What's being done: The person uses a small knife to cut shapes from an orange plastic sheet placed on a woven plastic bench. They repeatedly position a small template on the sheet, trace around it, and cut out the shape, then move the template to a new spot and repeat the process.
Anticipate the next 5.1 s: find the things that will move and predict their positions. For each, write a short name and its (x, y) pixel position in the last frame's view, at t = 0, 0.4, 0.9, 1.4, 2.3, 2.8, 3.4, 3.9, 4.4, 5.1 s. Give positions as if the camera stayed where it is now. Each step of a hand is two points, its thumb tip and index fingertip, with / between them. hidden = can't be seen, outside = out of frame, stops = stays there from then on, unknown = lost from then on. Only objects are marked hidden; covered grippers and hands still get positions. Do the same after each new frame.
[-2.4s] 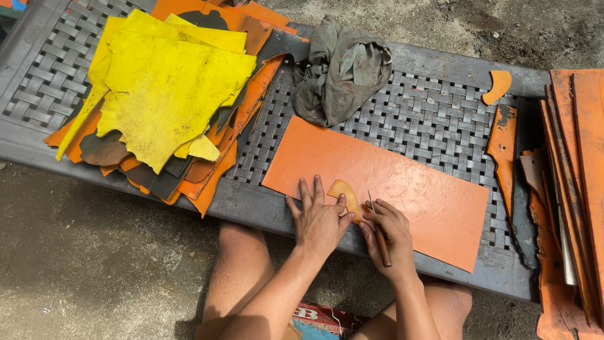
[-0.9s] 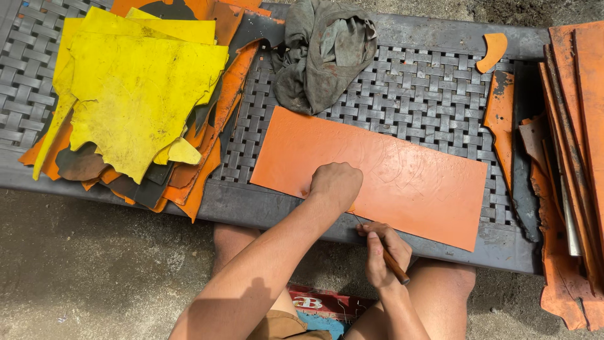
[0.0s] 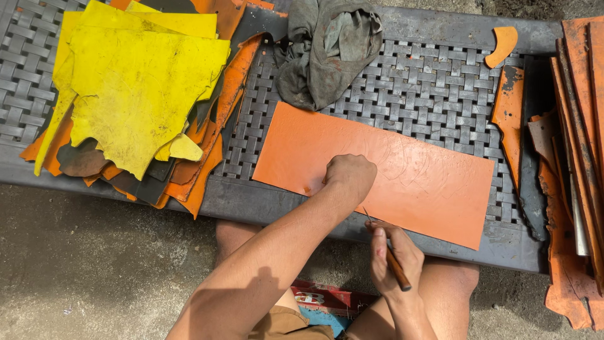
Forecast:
rectangular orange plastic sheet: (377, 174) (377, 174) (377, 174) (377, 174) (377, 174) (377, 174) (366, 165) (367, 169) stops
small curved orange template: hidden hidden (335, 179) (341, 203) (329, 185) (331, 185) (296, 180) (334, 203) (364, 195) (361, 192)
small wooden-handled knife: (391, 257) (338, 247) (442, 207) (306, 175) (305, 146) (343, 133) (459, 204) (458, 210) (400, 219) (394, 220)
left hand: (346, 189)/(347, 183) (346, 186)/(349, 179) (348, 193)/(344, 187) (204, 155)/(198, 153) (202, 155)/(194, 153) (333, 184)/(324, 179) (296, 201)/(284, 170) (317, 196)/(327, 179) (369, 217)/(361, 190) (362, 211)/(352, 186)
right hand: (382, 228)/(377, 228) (331, 227)/(338, 214) (400, 169)/(397, 173) (300, 193)/(317, 192) (291, 156)/(305, 161) (325, 135)/(339, 135) (441, 193)/(459, 191) (442, 198)/(455, 195) (376, 217)/(378, 201) (368, 218)/(369, 203)

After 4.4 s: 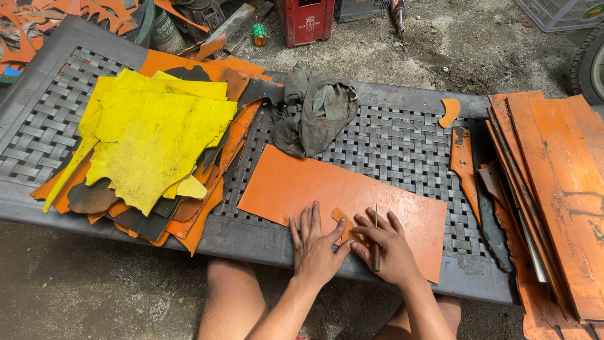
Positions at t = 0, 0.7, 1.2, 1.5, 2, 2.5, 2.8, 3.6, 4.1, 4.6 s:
small wooden-handled knife: (376, 246) (370, 246) (369, 247) (370, 246) (369, 246) (369, 246) (370, 245) (372, 199) (386, 274) (385, 263)
left hand: (349, 246)/(342, 223) (343, 241)/(334, 220) (338, 237)/(334, 219) (323, 236)/(334, 222) (326, 237)/(334, 220) (344, 238)/(333, 217) (342, 234)/(340, 220) (333, 240)/(336, 225) (336, 238)/(339, 222) (346, 226)/(343, 228)
right hand: (355, 244)/(356, 231) (349, 244)/(349, 233) (348, 245)/(348, 232) (348, 245)/(348, 233) (348, 244)/(348, 232) (351, 242)/(348, 230) (351, 243)/(353, 233) (353, 190)/(346, 203) (367, 253)/(362, 262) (365, 244)/(356, 251)

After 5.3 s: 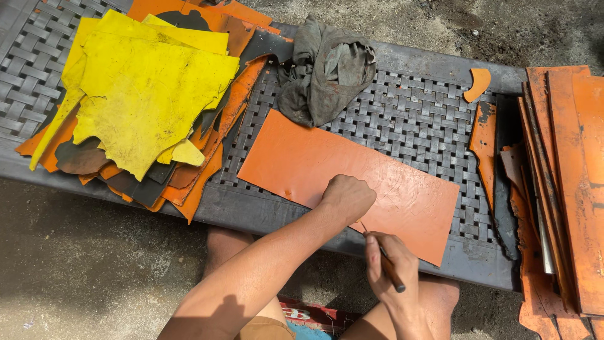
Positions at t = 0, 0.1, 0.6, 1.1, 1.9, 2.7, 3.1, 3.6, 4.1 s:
rectangular orange plastic sheet: (352, 185) (352, 185) (352, 185) (352, 185) (352, 185) (352, 185) (352, 185) (345, 178) (335, 174)
small curved orange template: hidden hidden hidden (332, 188) (342, 207) (342, 199) (342, 200) (328, 200) (310, 190)
small wooden-handled knife: (386, 263) (358, 268) (337, 257) (402, 267) (316, 177) (324, 154) (356, 143) (437, 220) (423, 209)
left hand: (352, 202)/(350, 204) (352, 209)/(352, 205) (353, 204)/(353, 202) (356, 202)/(356, 201) (361, 211)/(356, 207) (355, 213)/(352, 211) (356, 214)/(352, 208) (336, 224)/(322, 208) (320, 210)/(296, 196)
right hand: (373, 240)/(370, 235) (346, 245)/(348, 236) (329, 240)/(338, 230) (388, 241)/(382, 243) (311, 189)/(322, 187) (309, 162)/(326, 165) (338, 142)/(346, 155) (426, 206)/(436, 202) (415, 200)/(424, 194)

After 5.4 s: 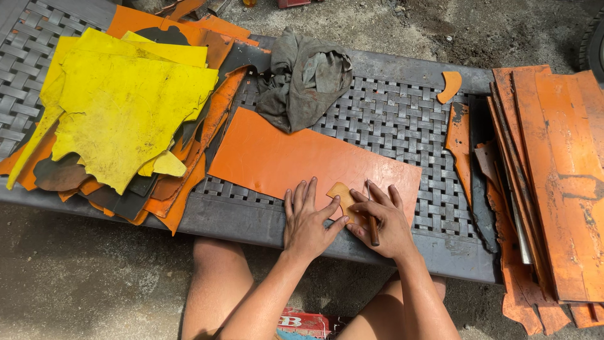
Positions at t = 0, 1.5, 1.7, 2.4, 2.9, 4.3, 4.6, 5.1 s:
small wooden-handled knife: (372, 220) (384, 216) (384, 216) (382, 215) (383, 215) (382, 216) (383, 216) (404, 165)
left hand: (347, 219)/(337, 200) (342, 219)/(346, 209) stops
right hand: (347, 227)/(352, 210) (367, 230)/(359, 208) (365, 230)/(358, 209) (362, 229)/(357, 209) (362, 229)/(357, 209) (361, 227)/(357, 210) (364, 229)/(359, 208) (392, 153)/(373, 161)

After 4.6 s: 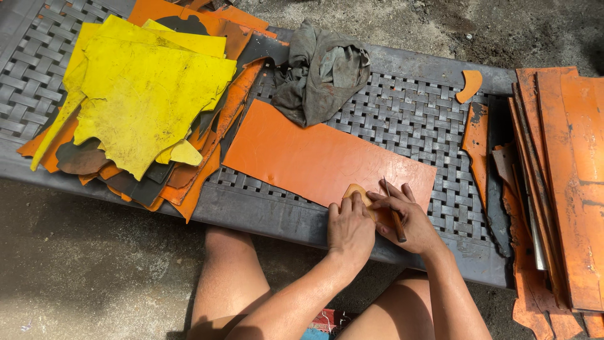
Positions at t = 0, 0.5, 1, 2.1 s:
small wooden-handled knife: (394, 215) (419, 164) (382, 153) (400, 268)
left hand: (361, 222)/(354, 211) (359, 228)/(352, 228) (363, 225)/(356, 224) (374, 207)/(372, 206)
right hand: (375, 228)/(370, 207) (406, 151)/(386, 159) (363, 152)/(363, 169) (388, 245)/(382, 241)

